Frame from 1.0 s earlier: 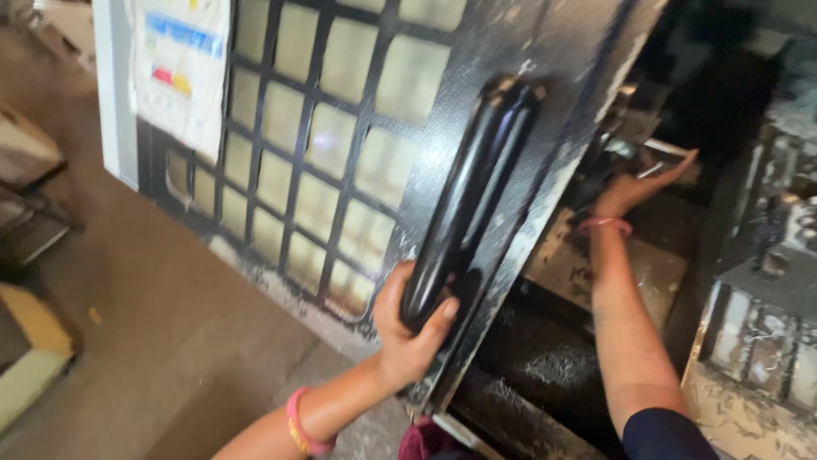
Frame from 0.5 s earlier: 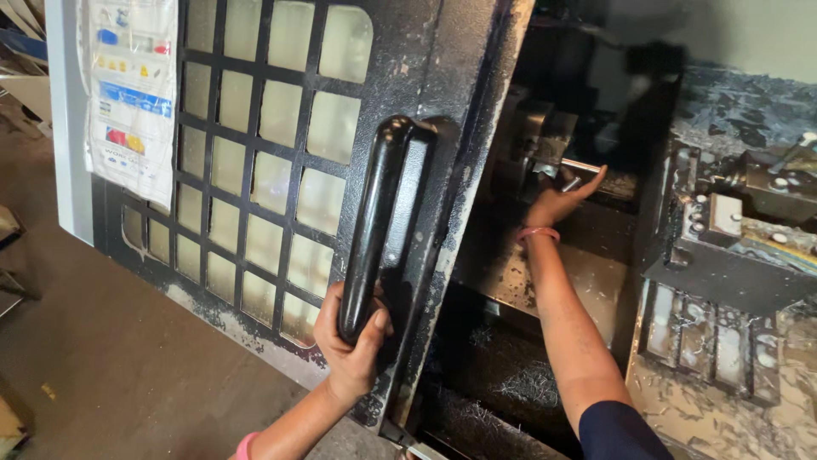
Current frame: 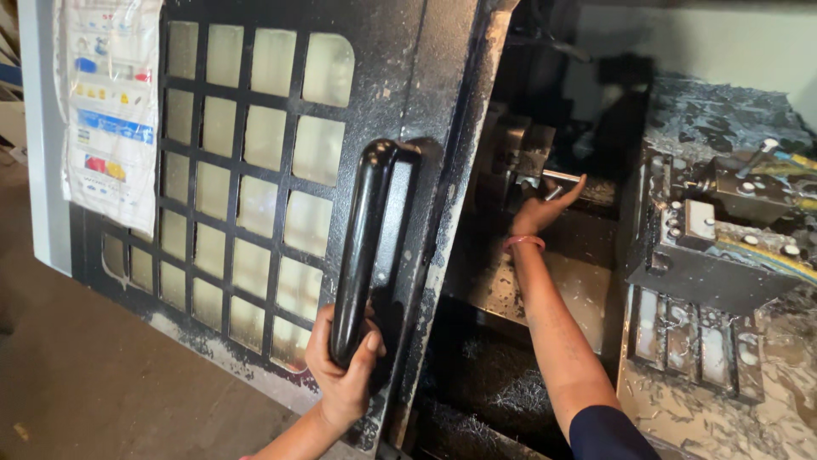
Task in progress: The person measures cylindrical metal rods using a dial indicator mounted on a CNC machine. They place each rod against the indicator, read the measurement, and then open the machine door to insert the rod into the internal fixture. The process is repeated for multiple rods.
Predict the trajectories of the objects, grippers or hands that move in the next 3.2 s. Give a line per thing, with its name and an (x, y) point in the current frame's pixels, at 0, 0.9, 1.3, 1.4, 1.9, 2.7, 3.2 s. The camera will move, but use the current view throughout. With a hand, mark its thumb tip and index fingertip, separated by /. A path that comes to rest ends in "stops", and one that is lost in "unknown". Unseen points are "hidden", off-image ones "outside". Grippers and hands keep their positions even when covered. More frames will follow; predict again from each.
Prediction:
black sliding machine door with grid window: (262, 198) (261, 197) (263, 196) (263, 198) (258, 236) (253, 231) (249, 218)
short steel rod: (553, 193) (579, 206) (580, 249) (582, 269) (541, 396) outside outside
shiny steel rod: (562, 176) (499, 219) (499, 219) (499, 219) hidden hidden hidden
left hand: (373, 332)/(364, 315) (396, 317)/(383, 298) (405, 316)/(390, 293) (404, 315)/(388, 290) (405, 314)/(393, 280) (446, 312)/(416, 252) (458, 328)/(415, 261)
right hand: (532, 185)/(592, 170) (540, 206)/(580, 171) (550, 240)/(551, 238) (548, 257)/(549, 255) (539, 355)/(535, 345) outside outside

